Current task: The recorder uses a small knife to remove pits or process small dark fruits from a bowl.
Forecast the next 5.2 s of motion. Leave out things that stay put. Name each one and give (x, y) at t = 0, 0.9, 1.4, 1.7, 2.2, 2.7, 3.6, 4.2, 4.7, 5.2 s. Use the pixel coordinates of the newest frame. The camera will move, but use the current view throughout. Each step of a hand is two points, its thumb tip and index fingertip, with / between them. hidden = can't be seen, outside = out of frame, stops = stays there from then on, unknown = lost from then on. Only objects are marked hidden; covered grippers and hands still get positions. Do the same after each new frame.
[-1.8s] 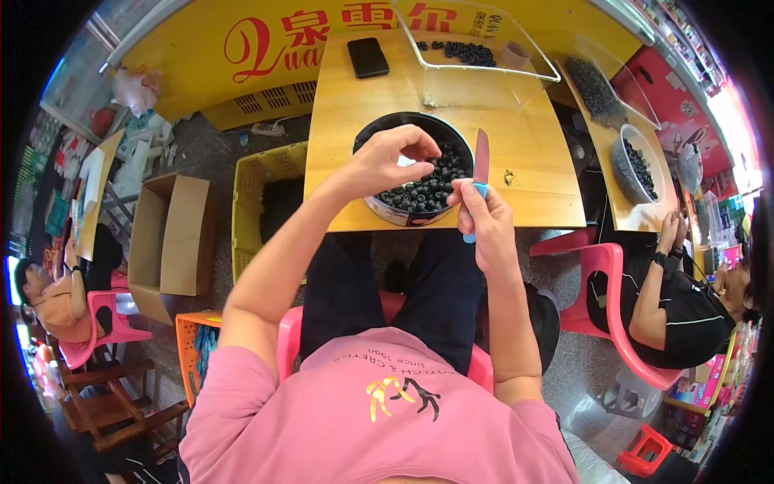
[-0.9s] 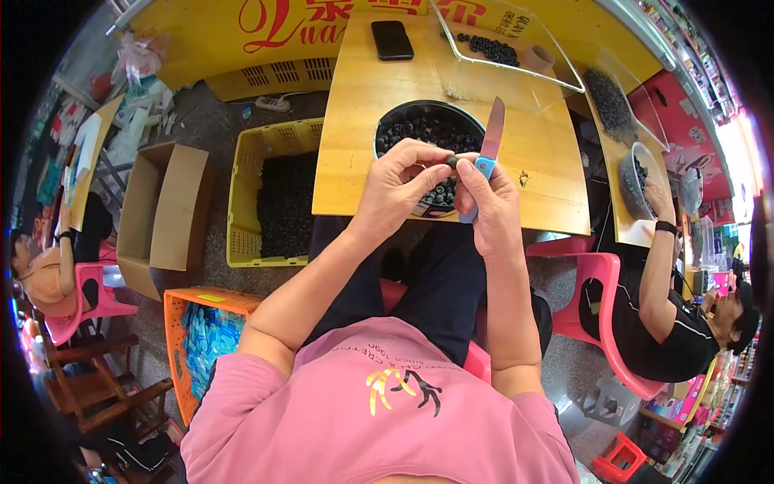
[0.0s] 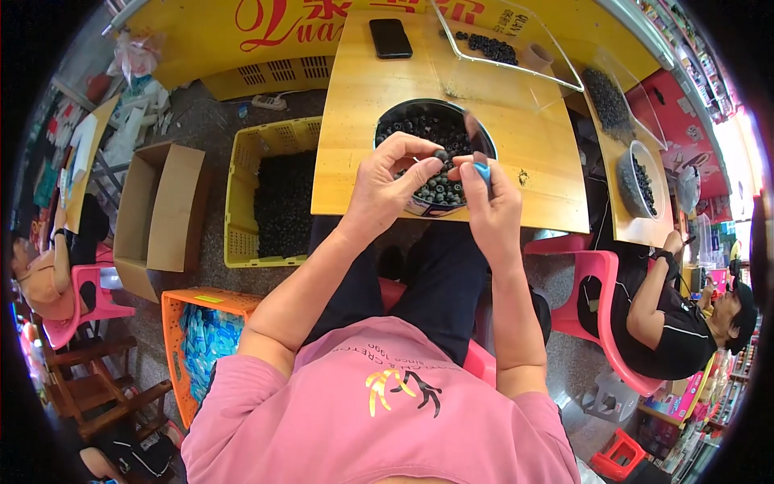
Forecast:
small knife with blue handle: (479, 161) (451, 167) (478, 158) (479, 165) (513, 185) (502, 185) (502, 172) (494, 160) (501, 163) (490, 165)
small dark round fruit: (441, 156) (442, 163) (446, 171) (456, 186) hidden hidden hidden hidden hidden hidden
left hand: (437, 167)/(439, 155) (435, 167)/(437, 155) (441, 179)/(442, 169) (450, 190)/(454, 180) (503, 33)/(496, 9) (413, 138)/(414, 134) (454, 162)/(462, 150) (454, 160)/(456, 149) (465, 169)/(470, 160) (455, 164)/(458, 159)
right hand: (464, 168)/(458, 162) (457, 176)/(458, 160) (466, 165)/(463, 158) (466, 166)/(453, 163) (500, 183)/(488, 179) (491, 186)/(479, 182) (491, 169)/(477, 163) (480, 158)/(466, 163) (479, 165)/(477, 164) (480, 166)/(480, 157)

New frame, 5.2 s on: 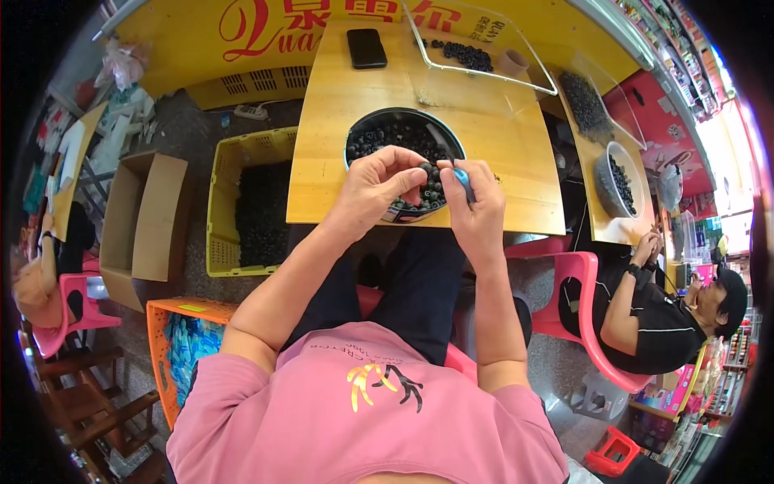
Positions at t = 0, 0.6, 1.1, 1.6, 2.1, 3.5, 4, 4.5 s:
small knife with blue handle: (457, 171) (438, 168) (459, 172) (496, 193) (486, 194) (467, 163) (459, 158) (440, 168)
small dark round fruit: (426, 168) (426, 173) (431, 184) hidden hidden hidden hidden hidden
small dark round fruit: hidden hidden hidden hidden hidden (439, 171) (430, 161) (425, 162)
left hand: (422, 171)/(426, 166) (422, 178)/(424, 169) (423, 183)/(428, 176) (465, 75)/(467, 67) (408, 173)/(414, 167) (435, 181)/(434, 171) (425, 167)/(427, 162) (423, 168)/(422, 164)
right hand: (447, 171)/(448, 163) (445, 175)/(445, 161) (445, 173)/(428, 171) (483, 192)/(471, 188) (473, 195)/(461, 193) (452, 162)/(445, 162) (449, 162)/(443, 157) (441, 174)/(444, 159)

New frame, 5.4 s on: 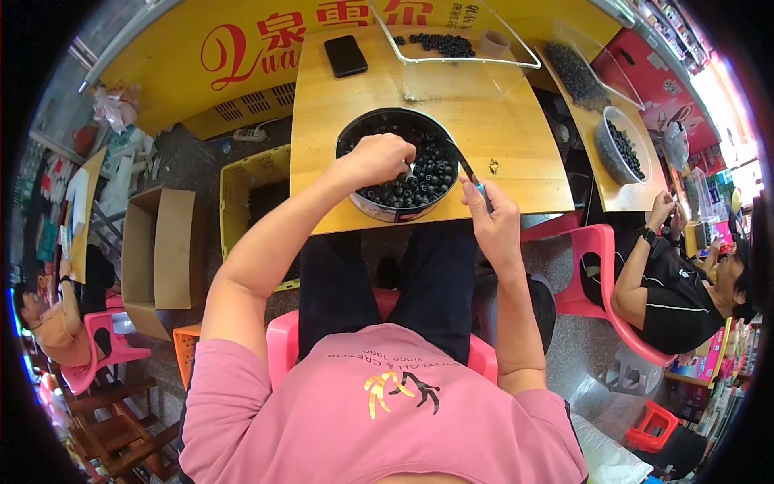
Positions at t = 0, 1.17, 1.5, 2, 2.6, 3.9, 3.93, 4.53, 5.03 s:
small knife with blue handle: (475, 181) (453, 157) (432, 171) (430, 170) (433, 154) (475, 174) (474, 173) (456, 156) (449, 156)
left hand: (403, 167)/(405, 161) (416, 168)/(419, 157) (407, 163)/(411, 154) (407, 165)/(410, 158) (403, 171)/(409, 161) (415, 168)/(412, 162) (421, 164)/(418, 161) (424, 169)/(427, 154) (416, 174)/(422, 164)
right hand: (470, 186)/(468, 179) (440, 159)/(434, 162) (430, 176)/(432, 163) (432, 176)/(432, 160) (422, 163)/(413, 160) (462, 175)/(450, 174) (462, 175)/(450, 173) (435, 162)/(432, 161) (433, 161)/(429, 166)

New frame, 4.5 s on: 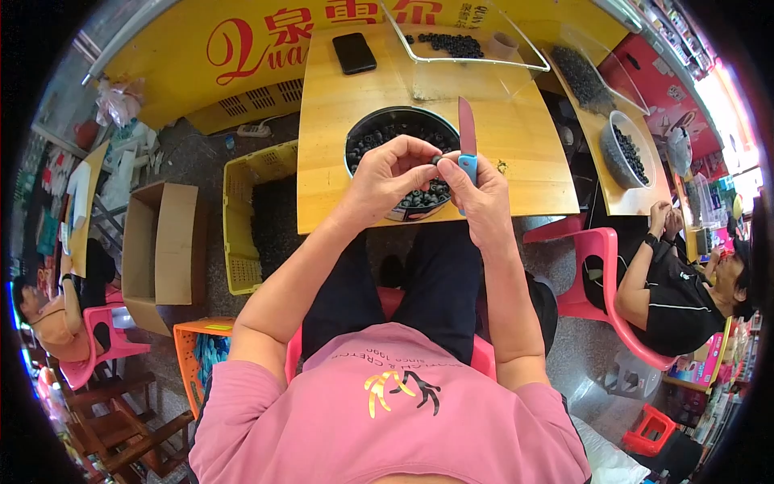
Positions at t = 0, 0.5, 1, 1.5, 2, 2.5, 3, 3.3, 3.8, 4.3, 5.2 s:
small knife with blue handle: (467, 156) (460, 156) (437, 171) (440, 170) (449, 157) (476, 164) (487, 178) (483, 176) (484, 173) (467, 154) (459, 155)
small dark round fruit: (437, 160) (432, 168) (424, 160) (421, 162) (418, 171) hidden hidden hidden hidden hidden hidden
left hand: (435, 168)/(438, 154) (427, 173)/(432, 163) (421, 167)/(424, 157) (418, 168)/(417, 165) (412, 179)/(417, 168) (442, 75)/(437, 68) (419, 168)/(422, 163) (418, 165)/(423, 162) (419, 170)/(422, 166) (439, 173)/(449, 129) (429, 176)/(431, 164)
right hand: (446, 162)/(443, 161) (444, 160)/(439, 166) (437, 178)/(443, 167) (440, 176)/(443, 162) (435, 165)/(432, 161) (466, 162)/(449, 164) (478, 179)/(464, 178) (473, 177)/(460, 176) (474, 175)/(459, 173) (452, 154)/(443, 152) (443, 159)/(434, 152)

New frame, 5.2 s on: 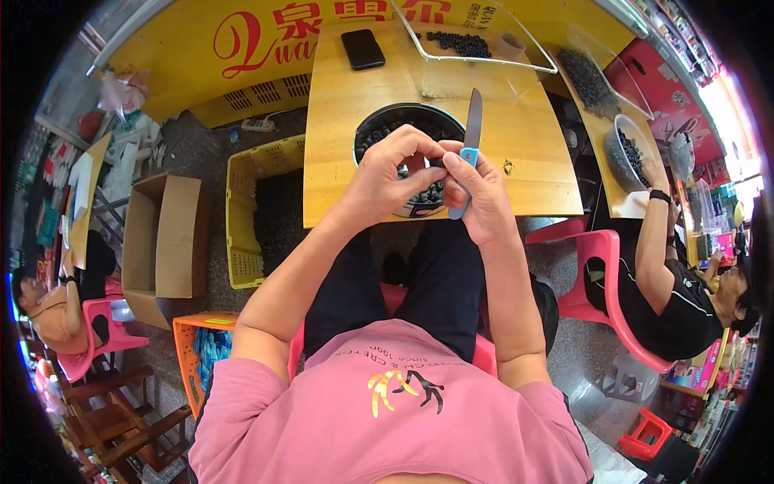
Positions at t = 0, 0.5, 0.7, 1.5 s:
right hand: (452, 155)/(442, 148) (447, 154)/(441, 146) (450, 156)/(445, 149) (458, 161)/(460, 148)

